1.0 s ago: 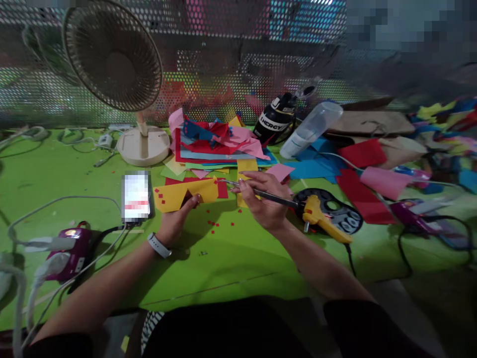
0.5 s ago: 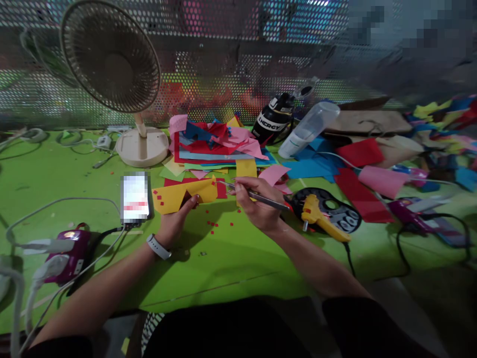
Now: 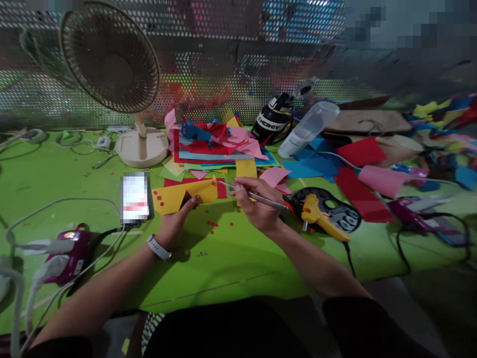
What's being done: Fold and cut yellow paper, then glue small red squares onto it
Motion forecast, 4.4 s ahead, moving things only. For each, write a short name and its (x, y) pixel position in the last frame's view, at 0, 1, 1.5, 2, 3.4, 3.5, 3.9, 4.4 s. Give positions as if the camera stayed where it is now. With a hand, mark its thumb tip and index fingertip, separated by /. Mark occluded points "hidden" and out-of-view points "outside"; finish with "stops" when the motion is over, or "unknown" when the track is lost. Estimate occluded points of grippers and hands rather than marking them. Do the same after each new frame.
yellow paper glasses cutout: (185, 193) (186, 194) (185, 193) hidden (193, 197) stops
metal tweezers: (253, 195) (252, 197) (252, 196) (251, 200) (245, 188) stops
right hand: (235, 188)/(233, 181) (236, 189)/(231, 184) (235, 189)/(230, 183) (235, 190)/(229, 185) (228, 192)/(220, 186) (227, 198)/(220, 188) stops

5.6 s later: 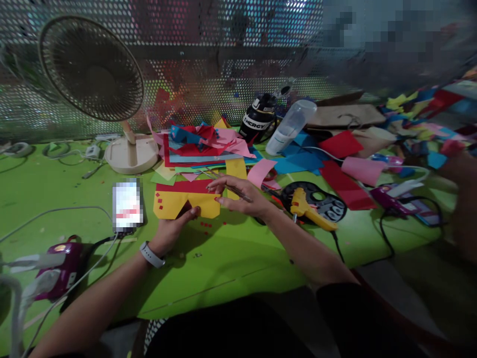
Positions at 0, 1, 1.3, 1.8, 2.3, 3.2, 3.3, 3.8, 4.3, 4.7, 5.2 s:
yellow paper glasses cutout: (187, 202) (175, 194) (176, 195) (182, 198) (182, 199) (183, 198) (183, 198) (183, 198) (181, 198) stops
metal tweezers: (228, 186) (249, 219) (249, 217) (234, 219) stops
left hand: (198, 209)/(194, 213) (187, 199)/(185, 198) (189, 202)/(187, 200) (195, 206)/(193, 207) (195, 207)/(190, 206) (195, 208)/(191, 206) (195, 208)/(191, 206) (196, 208)/(193, 207) (193, 207)/(189, 202) stops
right hand: (218, 201)/(208, 190) (242, 222)/(232, 214) (243, 219)/(233, 213) (227, 196)/(220, 185) (213, 197)/(209, 194) (215, 198)/(210, 194) (215, 199)/(211, 194) (214, 200)/(211, 195) (251, 193)/(243, 188) (308, 209)/(307, 203) (308, 218)/(307, 208)

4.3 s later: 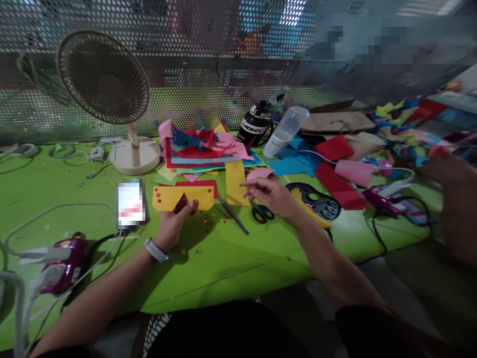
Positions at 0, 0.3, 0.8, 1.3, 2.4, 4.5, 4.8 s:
yellow paper glasses cutout: (183, 196) (182, 195) (181, 195) (180, 194) (176, 195) stops
yellow hot glue gun: (306, 207) (299, 204) (301, 208) (284, 187) (226, 200) stops
small red paper square: (209, 189) (208, 185) (206, 186) (204, 186) (200, 181) hidden hidden
right hand: (250, 191)/(243, 187) (304, 209)/(303, 203) (305, 217)/(304, 208) (271, 196)/(276, 194) (216, 214)/(223, 212) stops

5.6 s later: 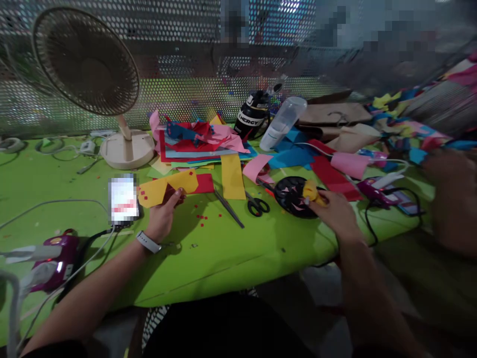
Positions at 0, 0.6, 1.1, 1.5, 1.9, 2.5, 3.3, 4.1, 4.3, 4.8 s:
yellow paper glasses cutout: (167, 186) (167, 186) (167, 187) (166, 186) (165, 185) (165, 185) (165, 187) (166, 186) (165, 186) (175, 191)
metal tweezers: (229, 208) (228, 206) (235, 191) (224, 188) (226, 201) (231, 201) (220, 206) (221, 208) (222, 207) (236, 200)
small red paper square: hidden hidden hidden hidden (197, 206) (197, 206) (197, 206) (198, 207) (197, 205) (203, 188)
left hand: (181, 192)/(178, 188) (180, 193)/(178, 189) (180, 192)/(179, 190) (179, 191)/(175, 189) (178, 190)/(175, 186) (179, 190)/(175, 187) (178, 191)/(175, 188) (179, 191)/(176, 188) (179, 191)/(176, 187) (188, 197)/(188, 194)
right hand: (307, 200)/(313, 196) (231, 214)/(235, 214) (241, 192)/(232, 188) (223, 203)/(220, 187) (221, 203)/(222, 207) (221, 205)/(220, 208) (209, 209)/(205, 207) (210, 210)/(206, 209) (211, 208)/(207, 208) (224, 197)/(219, 194)

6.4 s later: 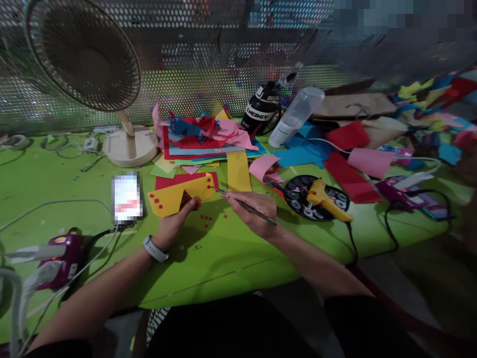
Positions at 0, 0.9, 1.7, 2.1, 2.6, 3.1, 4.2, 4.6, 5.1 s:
yellow paper glasses cutout: (182, 193) (182, 192) (183, 192) (183, 192) (174, 187) stops
yellow hot glue gun: (326, 200) (326, 200) (326, 200) (326, 200) (326, 200) (314, 198) (252, 200) (222, 202) (225, 202)
small red paper square: (208, 179) (209, 178) (209, 180) (209, 179) (198, 175) stops
small red paper square: (209, 186) (210, 185) (210, 187) (209, 186) (199, 181) stops
left hand: (197, 200)/(197, 201) (195, 201)/(194, 197) (196, 201)/(193, 197) (196, 201)/(192, 196) (187, 194)/(183, 189) stops
right hand: (229, 200)/(222, 198) (230, 200)/(222, 197) (230, 200)/(223, 198) (228, 201)/(222, 198) (236, 202)/(224, 197) (301, 196)/(299, 181) unknown

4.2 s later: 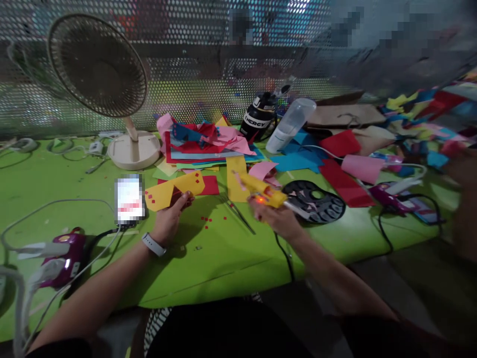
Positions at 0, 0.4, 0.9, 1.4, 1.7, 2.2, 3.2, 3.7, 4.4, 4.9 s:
metal tweezers: (240, 216) (240, 216) (240, 216) (240, 216) (240, 216) (240, 216) (240, 216) (240, 216) (240, 216) (238, 204)
yellow hot glue gun: (252, 200) (220, 200) (223, 201) (225, 202) (225, 202) (226, 202) (225, 205) (269, 198) (313, 205) (313, 205)

